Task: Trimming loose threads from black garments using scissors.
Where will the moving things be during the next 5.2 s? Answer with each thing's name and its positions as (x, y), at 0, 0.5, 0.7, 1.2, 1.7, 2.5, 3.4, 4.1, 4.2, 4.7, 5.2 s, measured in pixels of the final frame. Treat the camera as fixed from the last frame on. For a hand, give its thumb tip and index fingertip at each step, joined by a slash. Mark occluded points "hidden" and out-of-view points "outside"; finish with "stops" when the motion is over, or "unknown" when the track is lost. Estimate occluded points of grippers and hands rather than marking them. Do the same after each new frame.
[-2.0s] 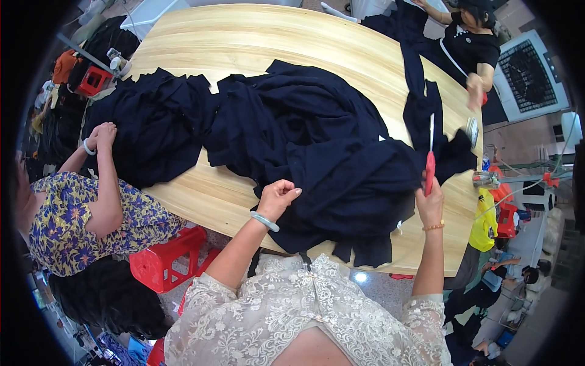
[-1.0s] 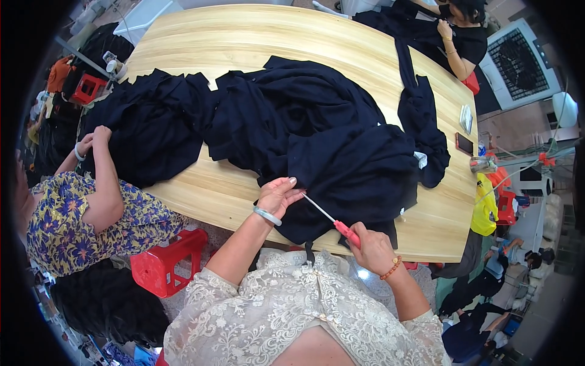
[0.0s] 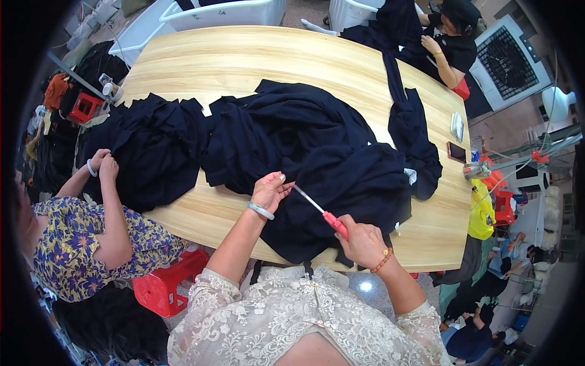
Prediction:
red-handled thread trimmer: (325, 215) (370, 175) (388, 176) (372, 197) (329, 221) (316, 184) (340, 234) (375, 157) (373, 142) (381, 173) (366, 155)
black garment: (343, 194) (318, 182) (323, 185) (317, 191) (323, 197) (329, 189) (337, 196) (281, 97) (284, 96) (270, 113) (270, 113)
black garment: hidden hidden hidden hidden hidden hidden hidden (334, 218) (334, 218) (329, 198) (326, 199)
left hand: (283, 174)/(283, 175) (275, 130)/(278, 123) (279, 187)/(274, 173) (267, 194)/(266, 193) (271, 198)/(268, 194) (294, 216)/(292, 214) (291, 206)/(288, 205) (156, 47)/(157, 35) (165, 46)/(164, 38) (287, 214)/(280, 205) (320, 249)/(322, 247)
right hand: (339, 235)/(342, 224) (368, 194)/(377, 172) (384, 194)/(386, 186) (376, 212)/(375, 196) (343, 235)/(343, 224) (320, 204)/(321, 199) (353, 249)/(360, 238) (379, 175)/(380, 143) (381, 163)/(381, 132) (380, 190)/(383, 185) (355, 178)/(371, 172)

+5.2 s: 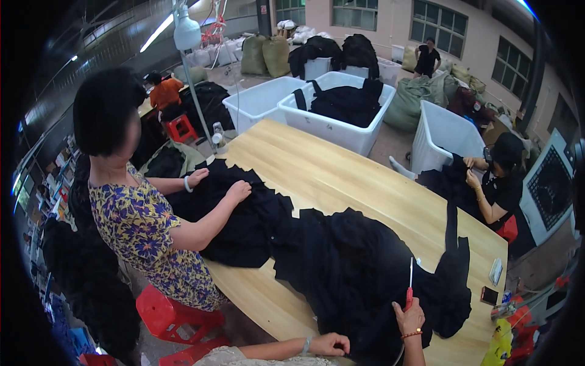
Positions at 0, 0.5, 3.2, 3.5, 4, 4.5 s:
red-handled thread trimmer: (409, 289) (397, 290) (400, 281) stops
black garment: (366, 316) (364, 311) (360, 288) (361, 288) (359, 288) (359, 293)
left hand: (342, 354)/(345, 353) (329, 344)/(335, 341) (334, 322)/(335, 328) (339, 325)/(336, 329) (338, 326)/(334, 329) (338, 331)/(335, 333)
right hand: (394, 306)/(409, 304) (392, 309)/(399, 304) (395, 290)/(401, 289) stops

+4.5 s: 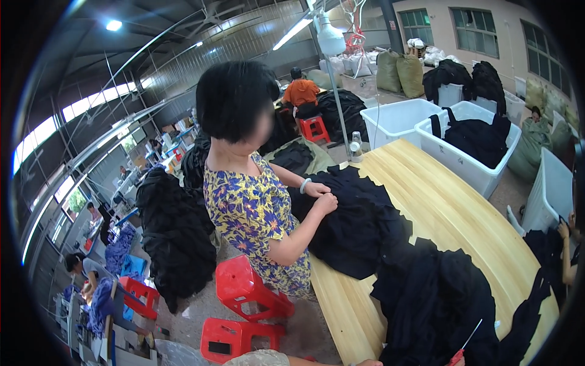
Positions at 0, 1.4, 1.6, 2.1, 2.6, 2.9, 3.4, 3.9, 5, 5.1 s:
red-handled thread trimmer: (462, 350) outside outside outside outside outside outside outside outside outside
black garment: (425, 346) outside outside (434, 348) (439, 353) (439, 349) (441, 347) (439, 348) (435, 348) (433, 348)
left hand: outside outside outside (390, 325)/(392, 321) (432, 337)/(430, 334) (428, 338)/(422, 337) (439, 314)/(433, 316) (407, 343)/(411, 333) (382, 336)/(395, 326) (377, 337)/(387, 326)
right hand: (455, 357)/(458, 355) outside outside outside outside outside outside outside outside outside

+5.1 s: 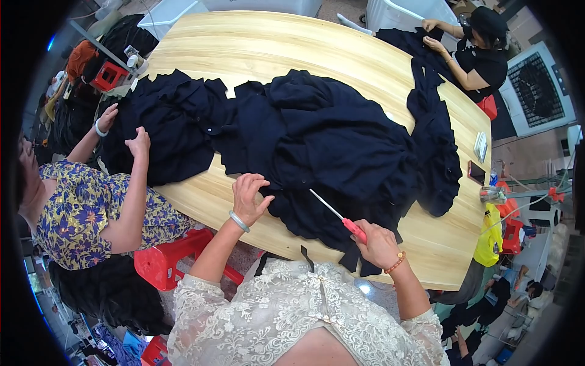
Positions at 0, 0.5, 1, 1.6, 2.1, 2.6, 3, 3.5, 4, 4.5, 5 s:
red-handled thread trimmer: (345, 221) (334, 224) (326, 219) (384, 167) (461, 185) (441, 190) (428, 228) (413, 244) (396, 228) (404, 220) (391, 241)
black garment: (336, 169) (336, 167) (338, 168) (314, 134) (338, 147) stops
black garment: (436, 151) (436, 151) (436, 151) (436, 151) (439, 156) (431, 164) (431, 214) (371, 229) (354, 223) (360, 204) (358, 203)
left hand: (271, 197)/(269, 182) (281, 189)/(279, 185) (288, 176)/(287, 175) (182, 27)/(186, 19) (342, 132)/(347, 105) (378, 173)/(387, 149) (410, 215)/(414, 225) (308, 219)/(310, 200) (355, 233)/(343, 206) (339, 163)/(351, 157) (356, 194)/(351, 196)
right hand: (354, 238)/(356, 227) (347, 241)/(350, 232) (338, 238)/(345, 229) (385, 192)/(405, 165) (441, 193)/(449, 201) (426, 204)/(427, 206) (410, 253)/(409, 250) (402, 260)/(403, 253) (381, 247)/(391, 239) (401, 239)/(407, 235) (392, 259)/(401, 253)

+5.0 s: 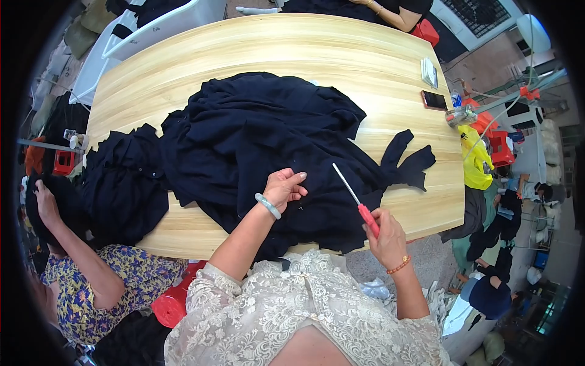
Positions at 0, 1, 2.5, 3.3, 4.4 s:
red-handled thread trimmer: (360, 207) (336, 208) (339, 215) (330, 236) (370, 119)
black garment: (306, 183) (307, 184) (307, 181) (307, 189) (269, 82)
left hand: (305, 173)/(300, 178) (279, 162)/(280, 167) (296, 184)/(295, 180) (273, 208)/(272, 204) (112, 70)/(105, 59)
right hand: (369, 224)/(376, 215) (349, 226)/(354, 218) (352, 235)/(358, 226) (347, 249)/(352, 240) (390, 136)/(387, 122)

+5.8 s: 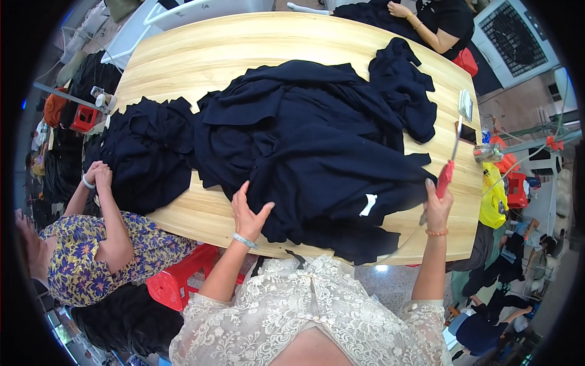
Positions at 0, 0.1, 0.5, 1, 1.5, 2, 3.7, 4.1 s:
red-handled thread trimmer: (449, 167) (462, 169) (540, 152) (440, 203) (373, 217) (342, 216) (340, 205) (336, 212)
black garment: (334, 183) (335, 182) (334, 144) (317, 168) (311, 167) (305, 164) stops
left hand: (267, 199)/(249, 182) (262, 204)/(252, 194) (189, 86)/(191, 68) (245, 199)/(248, 188) (294, 165)/(292, 167) (283, 158)/(281, 160) (289, 186)/(281, 180) (290, 190)/(290, 190)
right hand: (430, 179)/(431, 189) (441, 181)/(442, 187) (519, 153)/(517, 157) (433, 219)/(435, 225) (384, 230)/(383, 218) (354, 232)/(356, 221) (349, 222)/(350, 211) (347, 229)/(347, 216)

